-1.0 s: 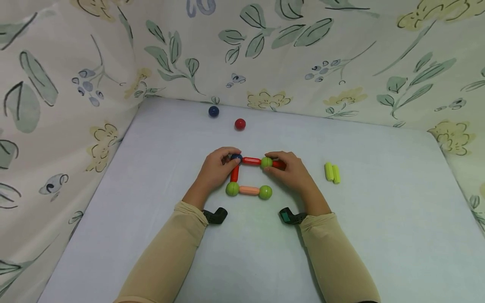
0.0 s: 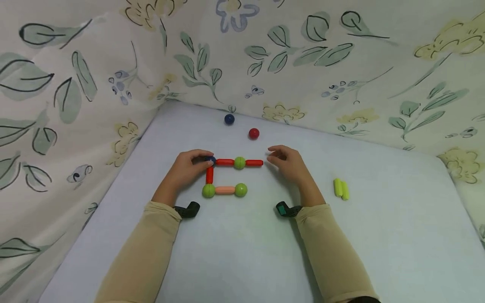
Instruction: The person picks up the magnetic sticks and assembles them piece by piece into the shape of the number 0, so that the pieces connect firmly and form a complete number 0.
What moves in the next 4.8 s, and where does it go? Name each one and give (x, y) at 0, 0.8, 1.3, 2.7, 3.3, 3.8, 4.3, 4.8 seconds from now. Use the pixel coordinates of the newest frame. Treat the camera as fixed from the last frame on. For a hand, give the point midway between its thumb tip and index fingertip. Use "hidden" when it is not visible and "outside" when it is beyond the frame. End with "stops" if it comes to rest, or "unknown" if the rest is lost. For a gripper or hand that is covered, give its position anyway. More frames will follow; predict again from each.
red magnetic ball: (254, 134) (260, 151) (269, 158) stops
yellow-green magnetic stick: (338, 188) (338, 188) (338, 188) (338, 188) (338, 188) (338, 188) (337, 186) (315, 174)
right hand: (268, 154) (261, 151) (268, 156) (260, 163) (260, 161) (285, 157) (337, 181) (315, 177)

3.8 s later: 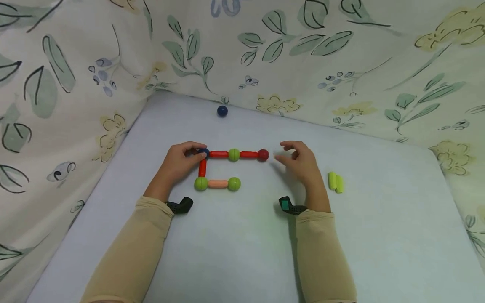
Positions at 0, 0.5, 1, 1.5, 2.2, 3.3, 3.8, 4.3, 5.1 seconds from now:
yellow-green magnetic stick: (332, 180) (332, 180) (310, 168) (269, 175) (247, 183) (243, 182) (244, 181) (244, 184) (247, 182)
right hand: (280, 151) (332, 175) (310, 171) (263, 177) (236, 187) (228, 185) (229, 182) (229, 184) (235, 183)

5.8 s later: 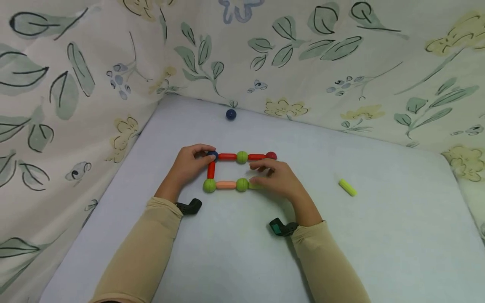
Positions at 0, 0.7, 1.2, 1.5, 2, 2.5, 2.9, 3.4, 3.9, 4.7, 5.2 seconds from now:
dark blue magnetic ball: (231, 114) (229, 117) (254, 131) (295, 141) (276, 189) (276, 183) (274, 184) (279, 182) (273, 186) (273, 181) (273, 179)
right hand: (250, 174) (221, 121) (250, 133) (285, 145) (267, 190) (269, 185) (270, 185) (276, 183) (270, 187) (268, 182) (271, 179)

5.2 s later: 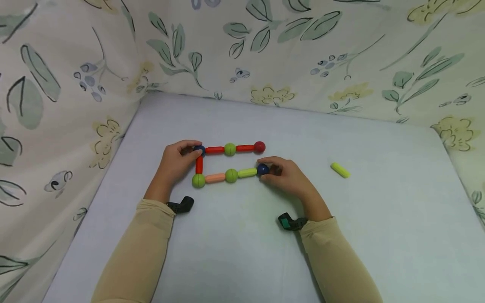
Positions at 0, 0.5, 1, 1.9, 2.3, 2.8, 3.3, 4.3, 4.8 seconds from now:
yellow-green magnetic stick: (340, 170) (320, 164) (300, 158) (263, 154) (262, 156) (260, 157) (260, 156) (261, 159) (260, 161)
right hand: (261, 170) (329, 160) (300, 161) (262, 154) (263, 153) (261, 153) (259, 148) (261, 151) (256, 152)

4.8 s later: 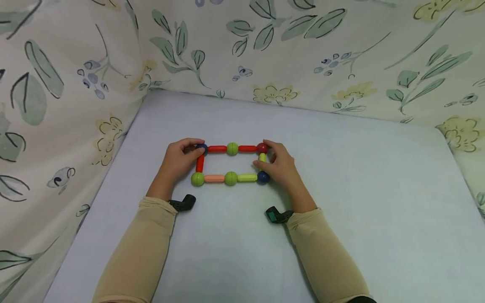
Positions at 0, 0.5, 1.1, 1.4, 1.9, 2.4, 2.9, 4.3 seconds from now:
magnetic stick and ball assembly: (231, 163) (231, 164) (233, 164) (233, 164) (235, 162) (235, 163) (238, 161) (287, 156)
red magnetic ball: (261, 149) (261, 150) (262, 150) (262, 149) (263, 147) (263, 147) (264, 143) (281, 129)
dark blue magnetic ball: (263, 178) (263, 179) (265, 178) (266, 178) (268, 176) (268, 176) (273, 171) (309, 134)
yellow-green magnetic stick: (247, 178) (247, 179) (250, 178) (250, 178) (252, 177) (253, 177) (258, 173) (305, 146)
yellow-green magnetic stick: (262, 160) (262, 161) (263, 161) (263, 160) (265, 159) (265, 159) (268, 157) (294, 132)
left hand: (203, 146) (202, 144) (203, 145) (204, 146) (205, 147) (205, 147) (206, 148) (269, 178)
right hand: (258, 151) (258, 152) (259, 151) (258, 151) (260, 150) (260, 150) (271, 150) (305, 167)

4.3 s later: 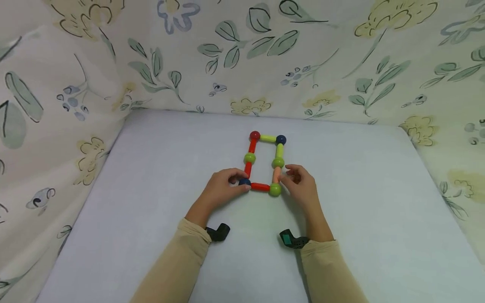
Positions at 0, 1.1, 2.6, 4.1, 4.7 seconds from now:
red magnetic ball: (255, 136) (244, 131) stops
dark blue magnetic ball: (281, 140) (270, 131) stops
yellow-green magnetic stick: (280, 151) (271, 142) stops
yellow-green magnetic stick: (268, 138) (257, 131) stops
right hand: (281, 170) (267, 175) stops

